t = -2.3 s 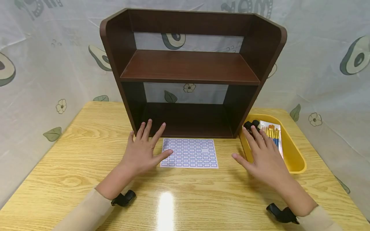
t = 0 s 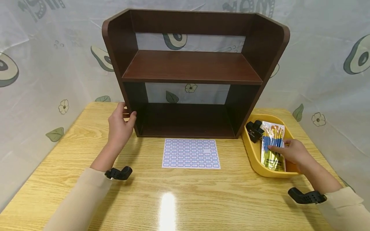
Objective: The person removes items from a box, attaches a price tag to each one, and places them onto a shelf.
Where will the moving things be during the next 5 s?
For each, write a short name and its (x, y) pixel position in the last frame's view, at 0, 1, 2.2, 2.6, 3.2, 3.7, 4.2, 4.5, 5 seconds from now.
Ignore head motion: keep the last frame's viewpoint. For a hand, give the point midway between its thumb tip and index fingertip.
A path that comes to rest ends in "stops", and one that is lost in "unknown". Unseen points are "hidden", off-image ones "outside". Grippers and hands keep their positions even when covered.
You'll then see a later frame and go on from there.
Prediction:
pack of paintbrushes: (273, 146) (280, 136) (243, 148) (231, 160) (216, 169) (210, 167) stops
sheet of price labels: (191, 153) (191, 153) (191, 153) (189, 155) (185, 158) (181, 158) (169, 149) (167, 139) (172, 127)
left hand: (137, 109) (142, 129) (177, 148) (175, 150) (169, 155) (165, 148) (155, 136) (150, 126) (152, 119)
right hand: (278, 148) (281, 133) (246, 145) (233, 156) (219, 165) (215, 164) (213, 163) (216, 162) (224, 157)

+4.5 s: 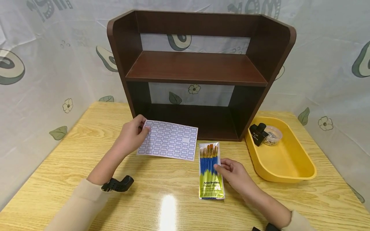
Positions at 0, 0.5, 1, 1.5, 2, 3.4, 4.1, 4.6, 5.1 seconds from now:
sheet of price labels: (169, 140) (174, 128) (197, 126) (208, 130) (197, 134) (198, 136) (197, 136) (196, 137) (185, 134)
small white price sticker: hidden hidden hidden (189, 121) (195, 127) (196, 129) (196, 129) (198, 133) (208, 132)
left hand: (152, 127) (155, 120) (177, 120) (197, 127) (202, 131) (203, 133) (202, 132) (199, 134) (172, 120)
right hand: (218, 164) (226, 160) (218, 137) (203, 127) (203, 128) (204, 130) (205, 131) (207, 137) (215, 135)

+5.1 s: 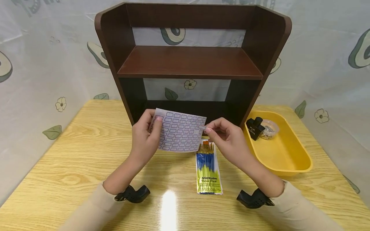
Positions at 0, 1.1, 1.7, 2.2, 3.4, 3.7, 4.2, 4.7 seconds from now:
sheet of price labels: (179, 131) (160, 175) (161, 178) stops
small white price sticker: (203, 128) (211, 151) (208, 155) stops
left hand: (166, 117) (156, 144) (158, 146) (184, 152) (199, 159) stops
right hand: (210, 131) (219, 153) (215, 158) stops

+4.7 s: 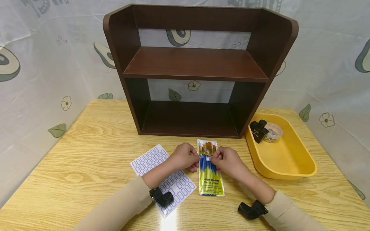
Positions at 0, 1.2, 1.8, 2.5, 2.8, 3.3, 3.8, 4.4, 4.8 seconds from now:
pack of paintbrushes: (210, 167) (210, 167) (209, 166) (203, 150) (200, 142) (200, 137) (202, 134) (197, 131) (196, 125)
small white price sticker: (209, 158) (208, 158) (208, 158) (203, 143) (199, 133) (200, 129) (201, 126) (196, 123) (195, 118)
left hand: (203, 159) (203, 160) (202, 158) (196, 143) (192, 135) (192, 131) (194, 129) (177, 119) (147, 102)
right hand: (215, 160) (213, 157) (215, 156) (216, 160) (212, 165) (210, 165) (212, 161) stops

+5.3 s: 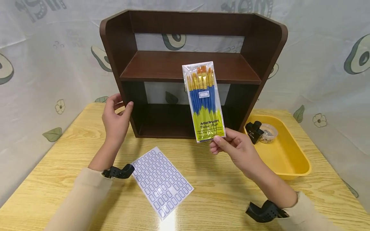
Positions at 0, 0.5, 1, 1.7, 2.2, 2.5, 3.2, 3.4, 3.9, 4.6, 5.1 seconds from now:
pack of paintbrushes: (204, 101) (204, 76) (199, 61) (198, 62) (199, 63) stops
small white price sticker: (204, 94) (204, 66) (199, 52) (198, 56) (199, 58) stops
left hand: (131, 98) (135, 103) stops
right hand: (215, 138) (210, 108) (203, 84) (202, 73) (205, 75) (208, 76) (213, 81) (217, 90) (241, 109) (260, 118) (259, 127)

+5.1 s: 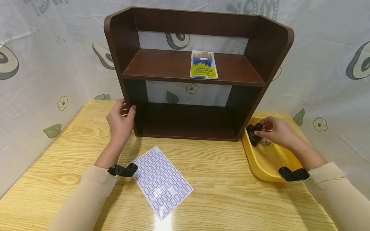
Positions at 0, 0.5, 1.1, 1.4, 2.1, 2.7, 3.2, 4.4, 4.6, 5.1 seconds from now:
black perfume bottle: (254, 133) (254, 133) (255, 134) (256, 132) (263, 128) (259, 132) (240, 143) (201, 154) stops
right hand: (261, 129) (258, 133) (260, 136) (261, 134) (267, 127) (266, 132) (244, 143) (205, 150) (203, 150) (201, 152)

